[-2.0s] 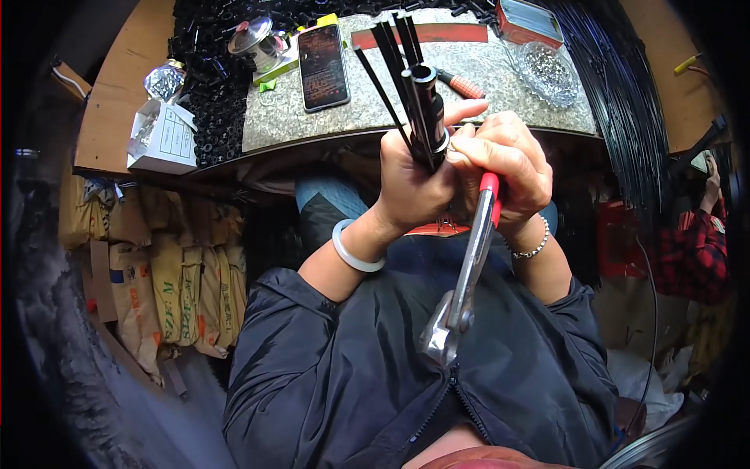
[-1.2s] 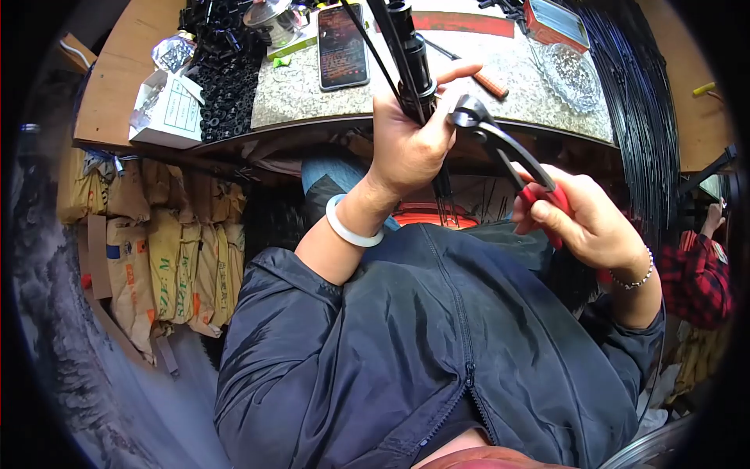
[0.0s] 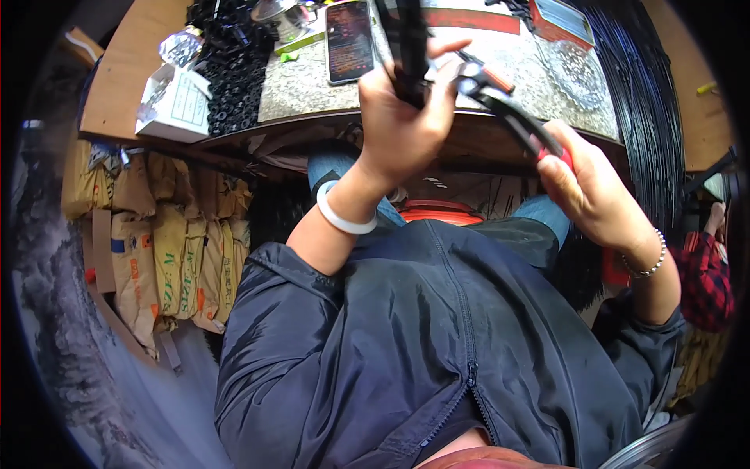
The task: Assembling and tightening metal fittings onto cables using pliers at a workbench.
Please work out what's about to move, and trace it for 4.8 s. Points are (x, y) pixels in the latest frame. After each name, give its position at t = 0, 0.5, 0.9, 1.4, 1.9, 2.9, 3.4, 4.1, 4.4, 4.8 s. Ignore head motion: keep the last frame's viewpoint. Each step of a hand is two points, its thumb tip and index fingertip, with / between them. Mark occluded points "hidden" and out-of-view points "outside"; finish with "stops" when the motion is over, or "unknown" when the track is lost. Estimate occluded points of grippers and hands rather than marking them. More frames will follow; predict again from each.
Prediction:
red-handled end-cutting pliers: (518, 117) (544, 90) (562, 98) stops
bundle of black umbrella ribs: (408, 64) (349, 83) (503, 195) (490, 197) (516, 146) (549, 173) (561, 170) (578, 225) (563, 229) (571, 197)
left hand: (445, 66)/(459, 46) (382, 54)/(391, 25) (417, 141)/(459, 163) (256, 107)/(249, 98) (233, 88)/(235, 75) (546, 152)/(546, 134) (547, 175)/(549, 146) (483, 174)/(483, 169) (480, 184)/(482, 169) (479, 172)/(488, 157)
right hand: (542, 159)/(540, 152) (553, 132)/(558, 112) (622, 271)/(594, 190) (473, 180)/(481, 186) (471, 164)/(482, 150) (511, 189)/(547, 93) (598, 217)/(544, 90) (655, 306)/(647, 227) (643, 333)/(649, 264) (676, 274)/(656, 189)

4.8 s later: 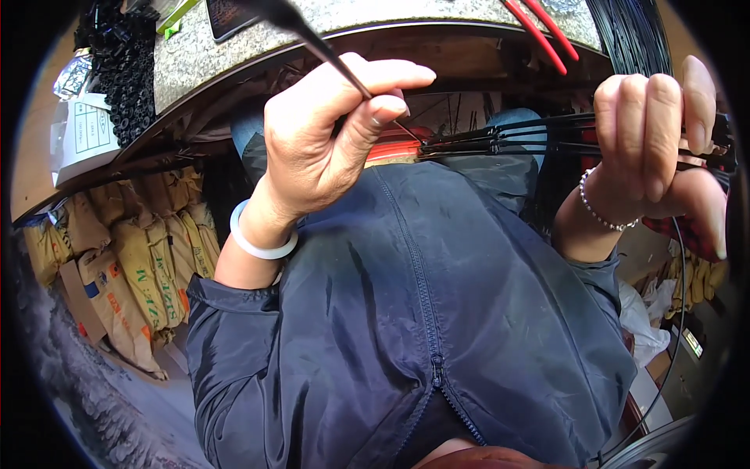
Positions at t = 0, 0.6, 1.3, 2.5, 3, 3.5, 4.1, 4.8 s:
bundle of black umbrella ribs: (568, 135) (623, 98) (629, 117) (593, 135) (562, 174) (537, 177) (624, 165) (634, 151)
left hand: (405, 106)/(419, 80) (449, 75)/(486, 41) (456, 57)/(474, 21) (447, 55)/(455, 21) (347, 9)/outside (316, 41)/outside (483, 65)/(507, 23) (491, 76)/(504, 26)
right hand: (709, 263)/(691, 133) (720, 148)/(641, 50) (694, 162)/(676, 59) (689, 164)/(627, 22) unknown

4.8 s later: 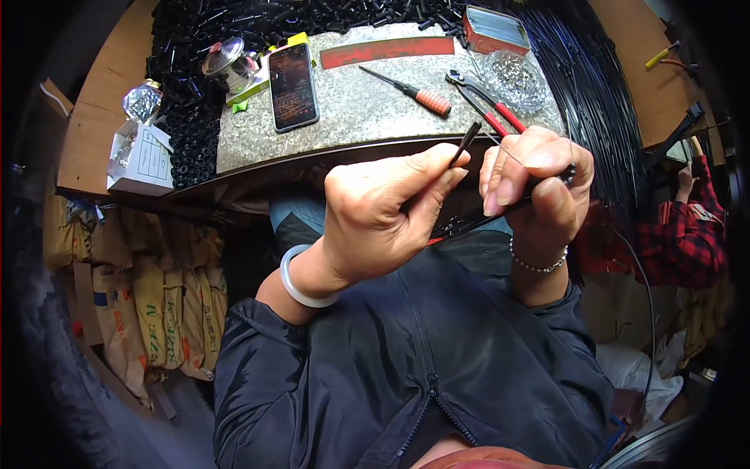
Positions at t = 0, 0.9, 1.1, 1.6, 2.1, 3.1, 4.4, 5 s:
bundle of black umbrella ribs: (516, 199) (499, 198) (498, 197) (513, 186) (509, 174) (495, 211) (497, 164) (516, 180)
left hand: (449, 179)/(453, 152) (455, 191)/(471, 159) (457, 197)/(469, 169) (481, 201)/(481, 184) (473, 190)/(476, 173) (425, 185)/(420, 169) (467, 188)/(474, 171) (434, 176)/(440, 160)
right hand: (554, 196)/(525, 162) (524, 178)/(494, 134) (598, 183)/(515, 132) (609, 170)/(515, 99) (591, 218)/(520, 88) (562, 194)/(536, 151) (534, 151)/(495, 121) (573, 161)/(485, 103)

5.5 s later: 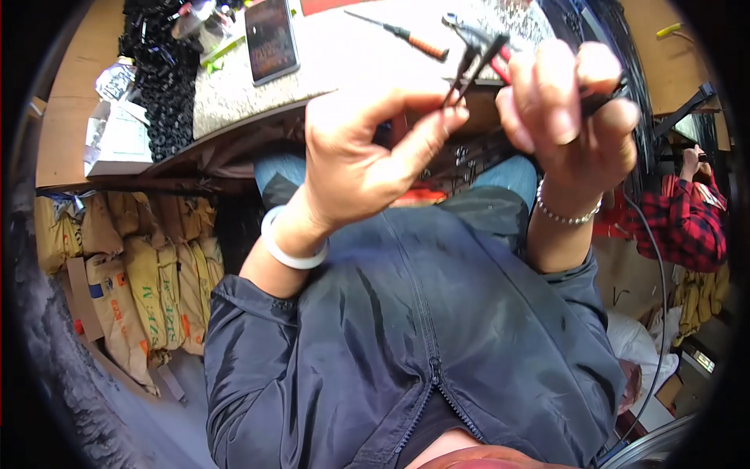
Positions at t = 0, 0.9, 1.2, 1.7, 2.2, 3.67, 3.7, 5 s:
bundle of black umbrella ribs: (527, 129) (532, 127) (522, 117) (530, 130) (522, 131) (517, 113) (517, 113) (490, 106)
black notched plastic cap: hidden hidden hidden hidden hidden outside outside (518, 5)
left hand: (445, 116)/(441, 102) (455, 114)/(447, 103) (451, 115)/(453, 99) (449, 107)/(446, 79) (448, 106)/(445, 80) outside outside outside
right hand: (635, 115)/(566, 48) (599, 102)/(538, 61) (586, 98)/(527, 11) (583, 116)/(516, 55) (550, 100)/(506, 53) (533, 111)/(514, 87) (530, 111)/(512, 86) (509, 92)/(477, 68)

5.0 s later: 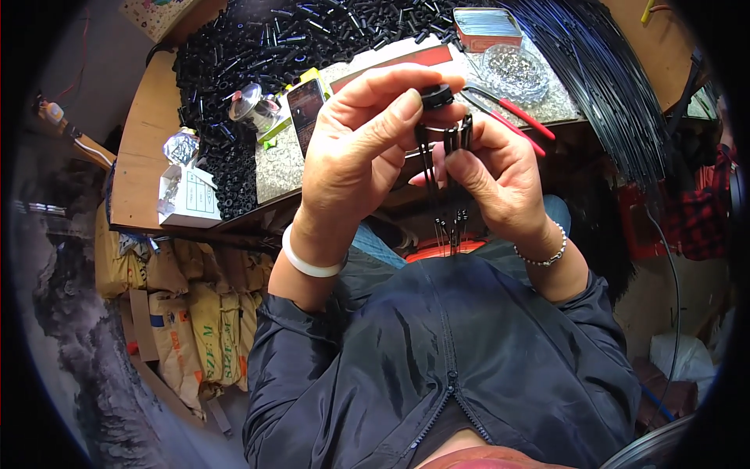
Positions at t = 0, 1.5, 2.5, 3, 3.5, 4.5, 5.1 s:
bundle of black umbrella ribs: (448, 170) (448, 175) (419, 168) (406, 171) (418, 156) (358, 204) (337, 202)
black notched plastic cap: (435, 96) (439, 127) (419, 129) (378, 138) (398, 129) (348, 188) (295, 184)
left hand: (405, 101)/(431, 64) (440, 143)/(441, 108) (420, 143)/(425, 100) (400, 153)/(388, 117) (446, 143)/(425, 63) (388, 158)/(395, 133) (328, 148)/(343, 126)
right hand: (455, 157)/(437, 143) (453, 166)/(432, 147) (419, 169)/(428, 157) (414, 174)/(411, 164) (414, 168)/(412, 145) (467, 394)/(466, 416) (420, 151)/(441, 142)

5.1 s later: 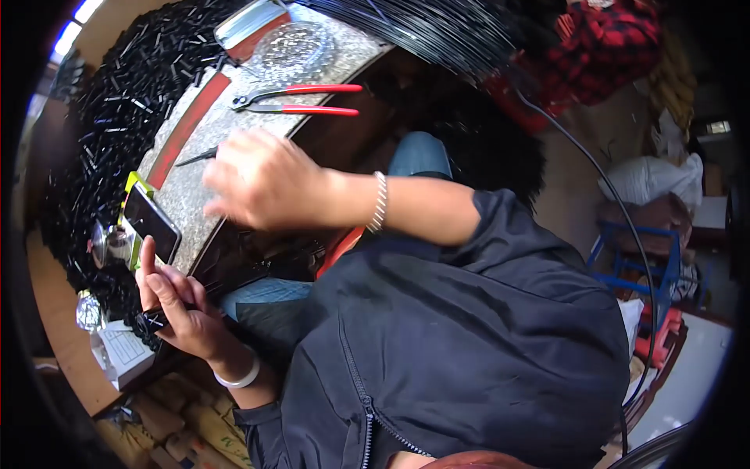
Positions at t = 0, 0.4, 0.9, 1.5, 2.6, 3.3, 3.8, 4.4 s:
red-handled end-cutting pliers: (295, 100) (295, 100) (295, 100) (295, 100) (228, 217) (256, 270) (263, 261) (244, 239)
bundle of black umbrella ribs: (187, 307) (187, 296) (235, 255) (238, 242) hidden (187, 270) (187, 275) (194, 263)
black notched plastic cap: (150, 319) (174, 302) (227, 241) (225, 232) hidden (174, 258) (174, 264) (181, 253)
orange-handled awl: (204, 155) (198, 184) (201, 163) (147, 118) (147, 118) (147, 118) hidden hidden
left hand: (148, 273)/(152, 239) (179, 256)/(183, 237) (221, 238)/(226, 222) (247, 252)/(226, 233) unknown
right hand: (218, 213)/(230, 191) (224, 165)/(214, 162) (230, 148)/(231, 136) (257, 68)/(261, 57) (280, 212)/(238, 204) (325, 298)/(307, 269) (342, 286)/(305, 267) (299, 249)/(250, 223)

